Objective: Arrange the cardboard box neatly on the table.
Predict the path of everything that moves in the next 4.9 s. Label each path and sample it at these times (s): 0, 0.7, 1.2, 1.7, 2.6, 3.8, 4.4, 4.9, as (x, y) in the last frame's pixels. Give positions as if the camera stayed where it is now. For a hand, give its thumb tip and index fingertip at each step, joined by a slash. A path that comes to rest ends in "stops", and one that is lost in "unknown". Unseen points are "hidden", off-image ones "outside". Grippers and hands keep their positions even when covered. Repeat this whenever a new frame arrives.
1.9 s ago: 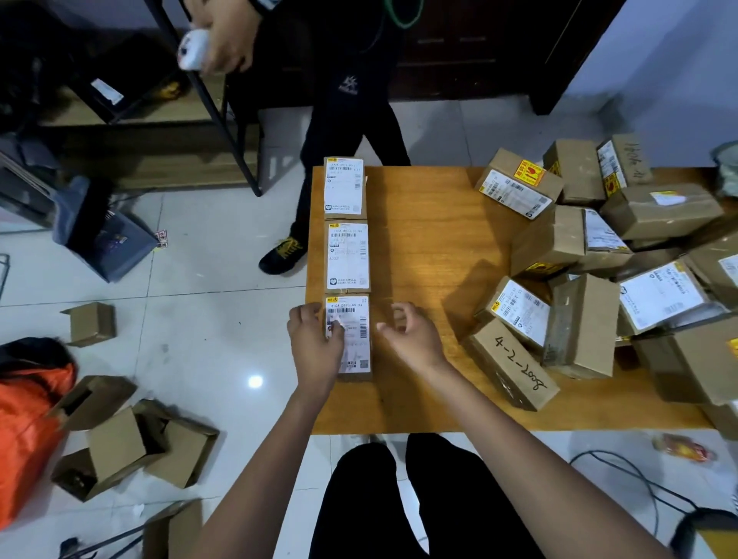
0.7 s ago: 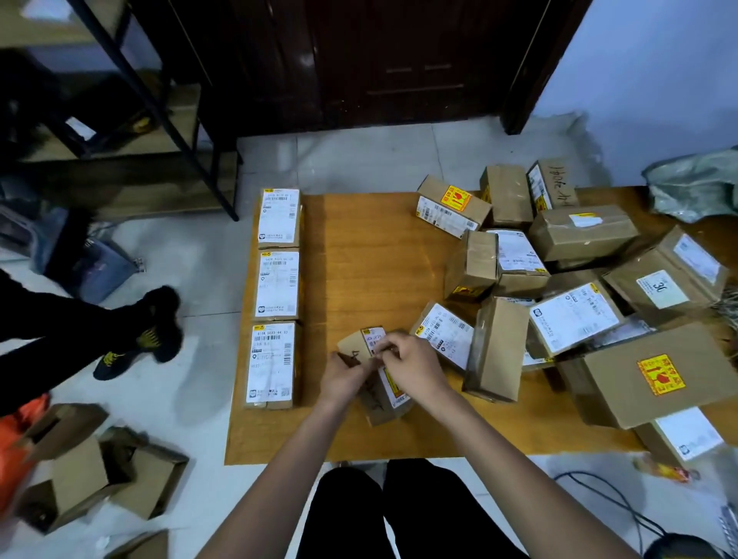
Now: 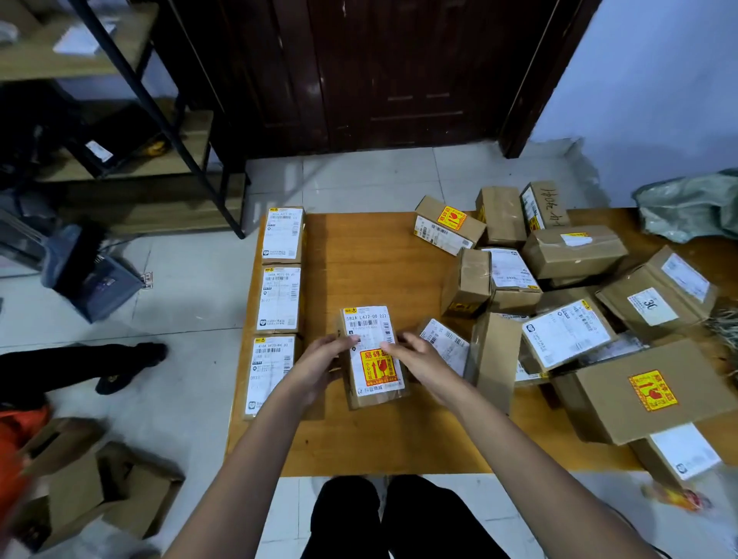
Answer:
cardboard box with fragile sticker and handwritten number: (371, 355) (354, 262) (335, 227) (323, 232) stops
small cardboard box with white label: (444, 346) (444, 346) (444, 346) (440, 345) (432, 344) (371, 309) (334, 304) (326, 302)
left hand: (361, 339)/(361, 340) (315, 249)/(305, 248) (272, 235)/(257, 234) (276, 238)/(270, 243) (387, 346)/(380, 342) (359, 318)/(362, 319) (274, 307)/(255, 297) (277, 309)/(263, 300)
right hand: (385, 344)/(392, 336) (363, 255)/(381, 258) (342, 220)/(356, 227) (330, 225)/(342, 232) (414, 363)/(430, 311) (379, 300)/(397, 289) (343, 300)/(357, 292) (332, 295)/(350, 291)

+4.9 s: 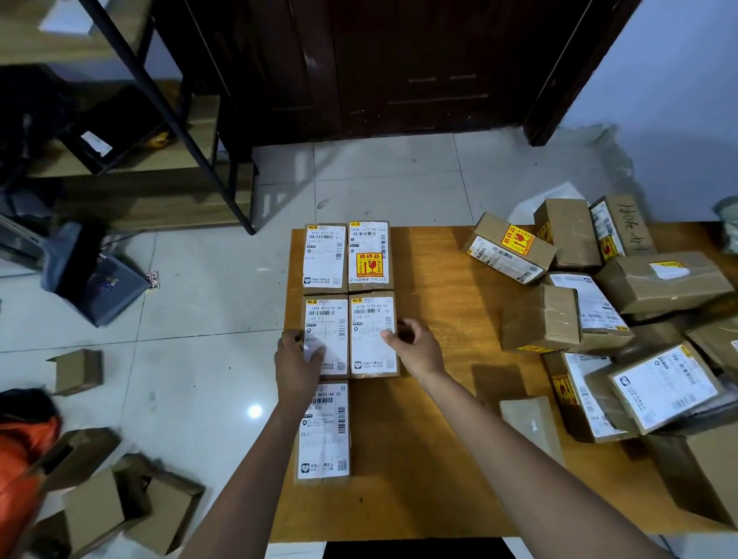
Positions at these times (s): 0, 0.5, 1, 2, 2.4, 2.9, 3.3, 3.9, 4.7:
taped cardboard box with fragile sticker on its label: (532, 429) (532, 429) (532, 429) (535, 454) (512, 438) (451, 428) (446, 443) (422, 418) (397, 445)
left hand: (321, 346)/(303, 334) (319, 346)/(302, 332) (397, 357)/(389, 343) (494, 442)/(485, 422) (444, 413)/(446, 403) (422, 413)/(410, 408) (419, 394)/(379, 348) (410, 418)/(393, 403) (320, 419)/(295, 409)
right hand: (383, 331)/(399, 321) (386, 326)/(400, 319) (446, 360)/(446, 365) (517, 428)/(542, 404) (503, 409)/(485, 398) (467, 395)/(439, 405) (448, 437)/(442, 384) (435, 387)/(444, 335) (416, 452)/(427, 418)

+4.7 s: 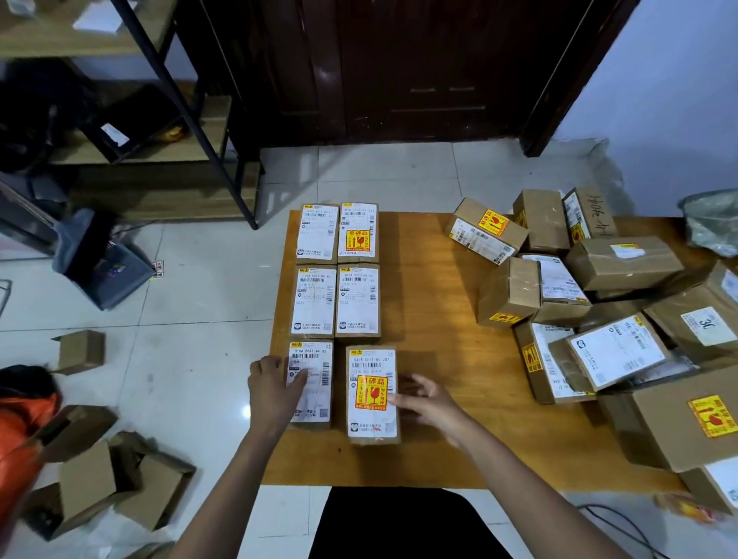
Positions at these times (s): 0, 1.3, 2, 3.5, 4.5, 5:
taped cardboard box with fragile sticker on its label: (372, 393) (357, 382) stops
taped cardboard box with white label: (509, 292) (509, 292) (509, 292) (441, 302) (427, 278) (407, 239)
left hand: (305, 371)/(283, 363) (321, 309)/(308, 293) (508, 318)/(479, 290) (444, 271)/(433, 257) (423, 279)/(414, 287) (306, 231)/(293, 225)
right hand: (390, 402)/(404, 379) (408, 325)/(421, 315) (553, 270)/(530, 252) (460, 287)/(447, 272) (441, 283)/(449, 271) (412, 239)/(434, 240)

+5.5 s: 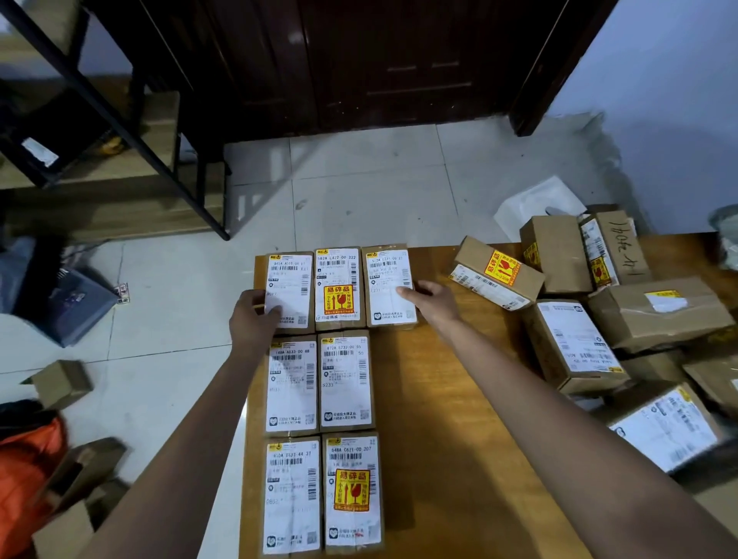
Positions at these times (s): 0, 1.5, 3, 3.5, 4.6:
cardboard box with fragile sticker on its side: (497, 274) (483, 306) (399, 374) stops
cardboard box with white label: (574, 345) (574, 345) (574, 345) (574, 345) (474, 370)
left hand: (276, 309)/(265, 295) (433, 317)/(419, 300) (280, 419)/(270, 401) (446, 368)/(435, 352) (471, 391)/(435, 379)
right hand: (396, 289)/(414, 284) (499, 310)/(506, 298) (415, 372)/(422, 369) (562, 349)/(575, 340) (492, 385)/(502, 365)

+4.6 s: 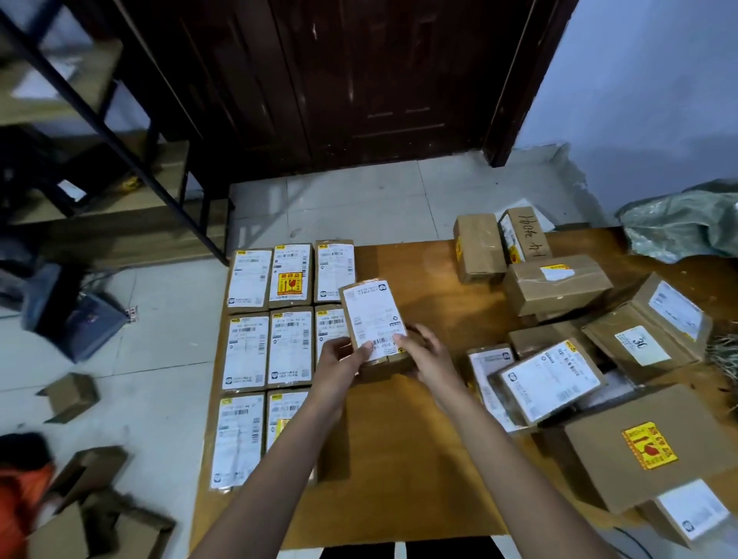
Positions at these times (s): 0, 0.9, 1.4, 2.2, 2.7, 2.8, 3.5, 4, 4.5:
cardboard box with white label: (376, 324) (318, 397) (322, 394) (336, 435) stops
cardboard box with white label: (548, 382) (548, 382) (548, 382) (548, 382) (548, 382) (548, 382) (537, 383) (527, 380) (474, 325)
left hand: (373, 340)/(353, 339) (308, 395)/(312, 381) (306, 395)/(299, 389) (239, 441)/(218, 433) (235, 421)/(211, 405) (255, 397)/(231, 380) (529, 423)/(494, 360) (537, 425)/(509, 349) (495, 358)/(450, 312)
right hand: (392, 337)/(404, 323) (332, 360)/(333, 334) (342, 405)/(361, 382) (349, 445)/(371, 422) (368, 430)/(382, 405) (384, 413)/(399, 387) (556, 372)/(594, 352) (526, 358)/(535, 347) (481, 337)/(504, 318)

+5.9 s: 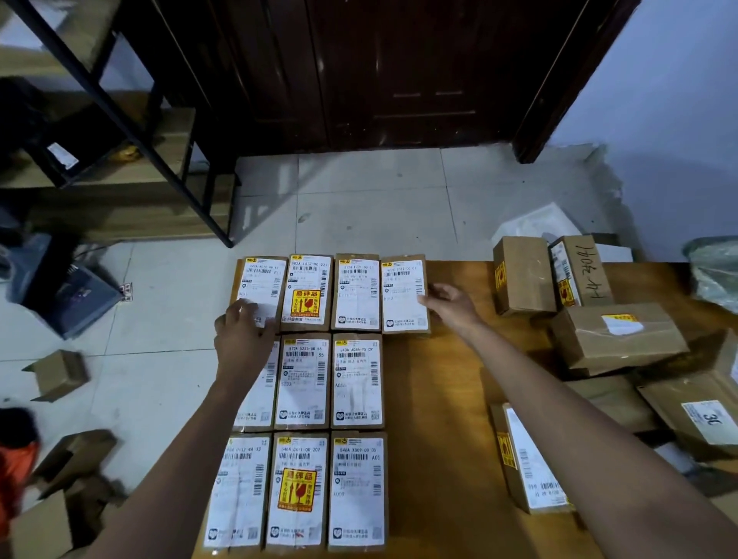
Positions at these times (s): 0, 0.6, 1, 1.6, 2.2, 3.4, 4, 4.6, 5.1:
cardboard box with white label: (529, 459) (529, 459) (535, 456) (493, 436) (390, 424) (410, 381) (410, 381) (410, 390) (410, 390)
left hand: (270, 323)/(256, 310) (340, 339)/(332, 316) (482, 440)/(476, 416) (444, 408)/(431, 384) (394, 410)/(380, 396) (241, 407)/(245, 406) (239, 404)/(234, 388) (387, 409)/(380, 379) (540, 447)/(518, 405)
right hand: (418, 301)/(433, 287) (471, 347)/(486, 329) (528, 438)/(563, 412) (480, 462)/(512, 402) (422, 434)/(397, 367) (417, 396)/(435, 377) (421, 390)/(442, 372) (456, 434)/(476, 412) (564, 439)/(566, 414)

